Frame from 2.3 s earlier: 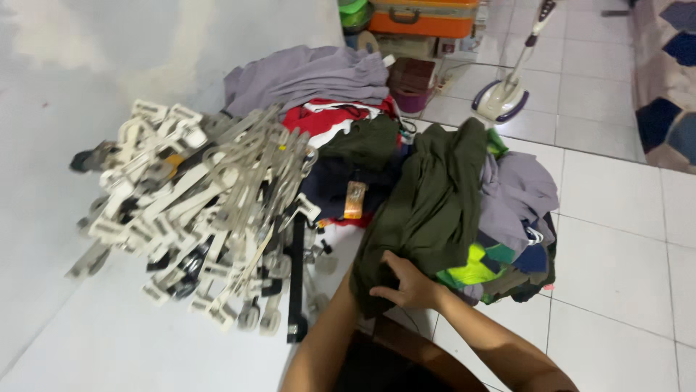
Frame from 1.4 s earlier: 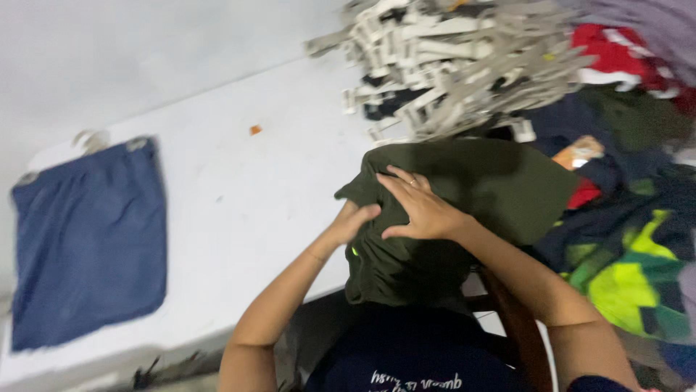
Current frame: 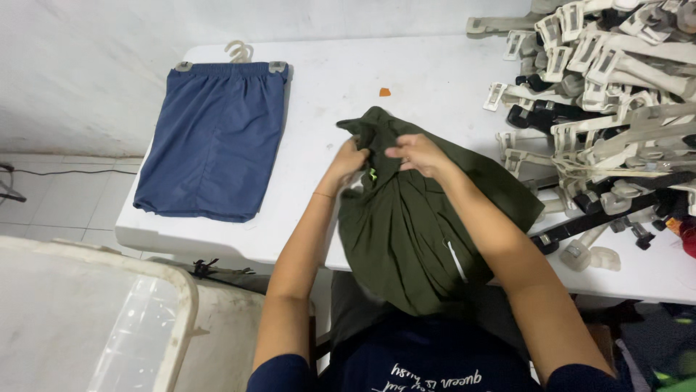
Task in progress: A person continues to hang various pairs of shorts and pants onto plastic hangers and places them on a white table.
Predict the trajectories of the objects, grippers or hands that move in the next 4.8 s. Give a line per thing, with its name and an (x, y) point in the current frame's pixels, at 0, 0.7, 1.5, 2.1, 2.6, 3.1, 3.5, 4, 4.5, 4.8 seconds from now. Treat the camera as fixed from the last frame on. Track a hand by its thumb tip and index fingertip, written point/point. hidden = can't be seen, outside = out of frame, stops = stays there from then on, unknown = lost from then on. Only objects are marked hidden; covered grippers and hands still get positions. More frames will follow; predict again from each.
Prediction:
olive green shorts: (424, 212) (432, 210) (388, 192) (398, 200) (392, 180) (395, 177) (405, 181) (404, 168) (399, 148) (394, 143)
left hand: (369, 153)/(368, 137) (353, 182)/(353, 159) (322, 120)/(307, 117) (335, 157)/(310, 135) (326, 128)/(298, 121) (341, 189)/(339, 163) (288, 126)/(293, 135) (300, 145)/(301, 145) (311, 161)/(301, 158) (272, 138)/(280, 135)
right hand: (386, 149)/(402, 141) (410, 171)/(441, 117) (403, 124)/(397, 114) (466, 167)/(469, 162) (455, 183)/(472, 167) (431, 218)/(446, 212) (429, 191)/(439, 193) (462, 177)/(482, 178) (469, 186)/(496, 197) (479, 183)/(482, 185)

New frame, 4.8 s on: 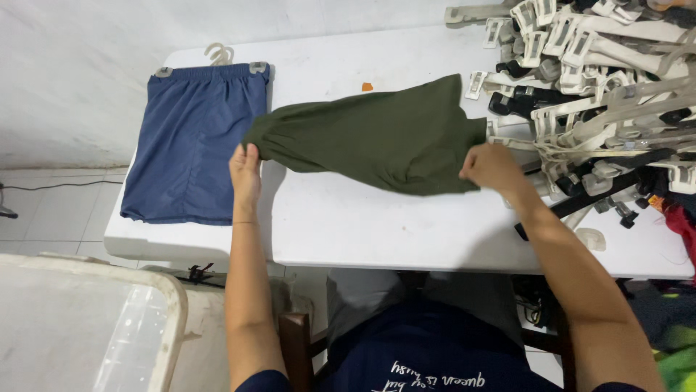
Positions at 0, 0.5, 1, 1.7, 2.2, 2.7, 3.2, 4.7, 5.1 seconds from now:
olive green shorts: (375, 138) (376, 153) (376, 148) (386, 170) (390, 166) (390, 193) (388, 192) (382, 193) (387, 188)
left hand: (252, 140)/(260, 137) (272, 149)/(276, 164) (268, 143)/(259, 155) (310, 180)/(304, 181) (306, 172)/(303, 172) (302, 179)/(295, 168) (290, 170)/(261, 165) (269, 135)/(267, 133) (265, 132)/(263, 130)
right hand: (462, 173)/(465, 175) (463, 197)/(486, 195) (480, 147)/(483, 151) (474, 172)/(481, 174) (449, 108)/(450, 105) (464, 140)/(468, 140) (466, 141)/(479, 139) (470, 125)/(472, 130) (503, 105)/(504, 99)

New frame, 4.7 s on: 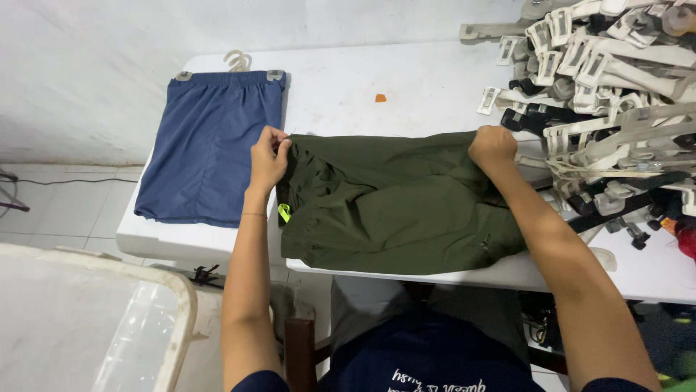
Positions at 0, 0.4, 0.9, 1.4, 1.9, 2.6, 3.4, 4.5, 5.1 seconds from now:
olive green shorts: (394, 204) (399, 198) (400, 196) (400, 181) (395, 178) (395, 176) (399, 176) (395, 162) (392, 158)
left hand: (287, 141)/(284, 140) (282, 139)/(280, 137) (314, 136)/(315, 133) (323, 120)/(316, 110) (334, 211)/(333, 196) (303, 186)/(300, 183) (306, 190)/(302, 189) (297, 122)/(276, 116) (289, 138)/(266, 133)
right hand: (483, 140)/(485, 145) (517, 122)/(519, 117) (481, 129)/(480, 125) (471, 118)/(484, 98) (464, 199)/(456, 183) (490, 218)/(480, 210) (496, 176)/(494, 178) (478, 106)/(502, 106) (469, 127)/(497, 123)

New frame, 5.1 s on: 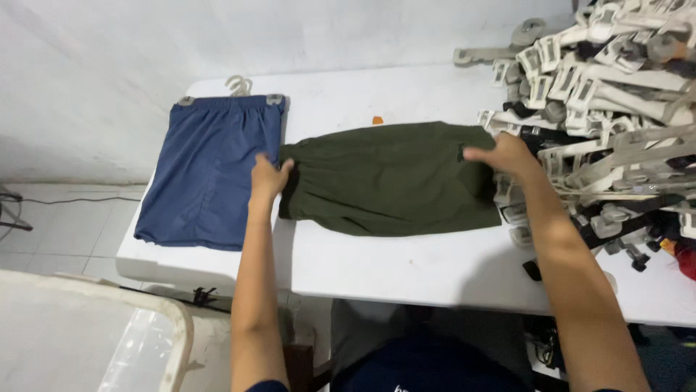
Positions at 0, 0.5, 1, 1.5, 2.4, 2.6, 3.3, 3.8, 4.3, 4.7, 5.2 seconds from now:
olive green shorts: (391, 179) (393, 178) (390, 180) (388, 204) (388, 207) (385, 205) (382, 204) (385, 207) stops
left hand: (290, 159)/(267, 154) (284, 191)/(280, 191) (282, 195)/(277, 203) (278, 204)/(265, 199) (416, 213)/(415, 209) (321, 211)/(318, 210) (478, 259)/(474, 252) (482, 259)/(476, 257) (489, 269)/(485, 266) (454, 219)/(451, 208) (355, 201)/(361, 197)
right hand: (466, 148)/(495, 143) (490, 188)/(491, 187) (479, 219)/(480, 218) (482, 204)/(496, 205) (452, 132)/(453, 135) (415, 141)/(402, 132) (471, 156)/(474, 148) (482, 140)/(477, 127) (465, 148)/(465, 148) (457, 151)/(456, 142) (464, 148)/(467, 147)

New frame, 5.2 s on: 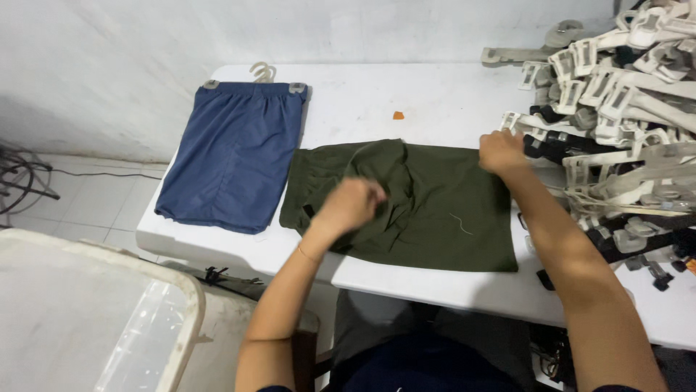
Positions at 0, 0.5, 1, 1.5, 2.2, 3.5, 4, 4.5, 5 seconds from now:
olive green shorts: (400, 206) (403, 206) (400, 205) (400, 192) (409, 200) (403, 206) (416, 223) (427, 222) (424, 220)
left hand: (368, 196)/(375, 192) (324, 155)/(317, 153) (325, 205)/(301, 194) (471, 249)/(483, 221) (316, 198)/(287, 196) (307, 205)/(283, 182) (365, 135)/(371, 117) (380, 132)/(365, 136) (378, 131)/(368, 140)
right hand: (483, 150)/(487, 150) (497, 148)/(498, 154) (354, 190)/(351, 162) (506, 114)/(498, 112) (507, 246)/(528, 251) (478, 165)/(478, 155) (489, 279)/(495, 266) (456, 130)/(467, 139) (454, 130)/(450, 137)

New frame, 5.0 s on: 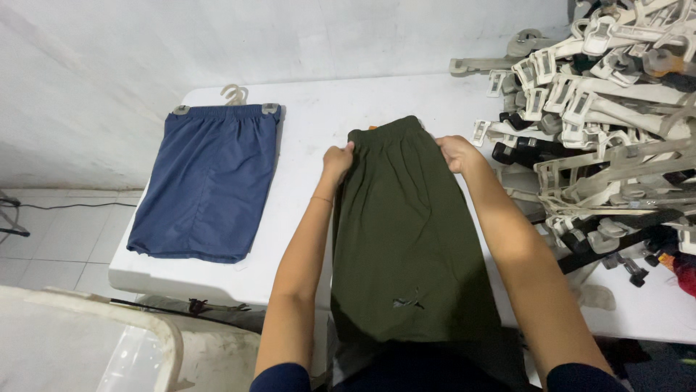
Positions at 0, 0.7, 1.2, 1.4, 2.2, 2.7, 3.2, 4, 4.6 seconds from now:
olive green shorts: (408, 232) (407, 229) (406, 230) (405, 228) (408, 231) (409, 239) (409, 259) (407, 252) (408, 259)
left hand: (355, 147)/(346, 157) (343, 151)/(340, 163) (361, 166)/(358, 168) (338, 159)/(339, 161) (362, 136)/(344, 132) (361, 163)/(364, 150) (364, 213)/(368, 207) (334, 180)/(339, 166) (343, 228)/(350, 224)
right hand: (429, 141)/(426, 148) (440, 147)/(441, 153) (425, 153)/(431, 158) (438, 142)/(446, 147) (432, 135)/(447, 134) (444, 159)/(452, 148) (414, 198)/(430, 158) (464, 172)/(479, 172) (469, 214)/(459, 208)

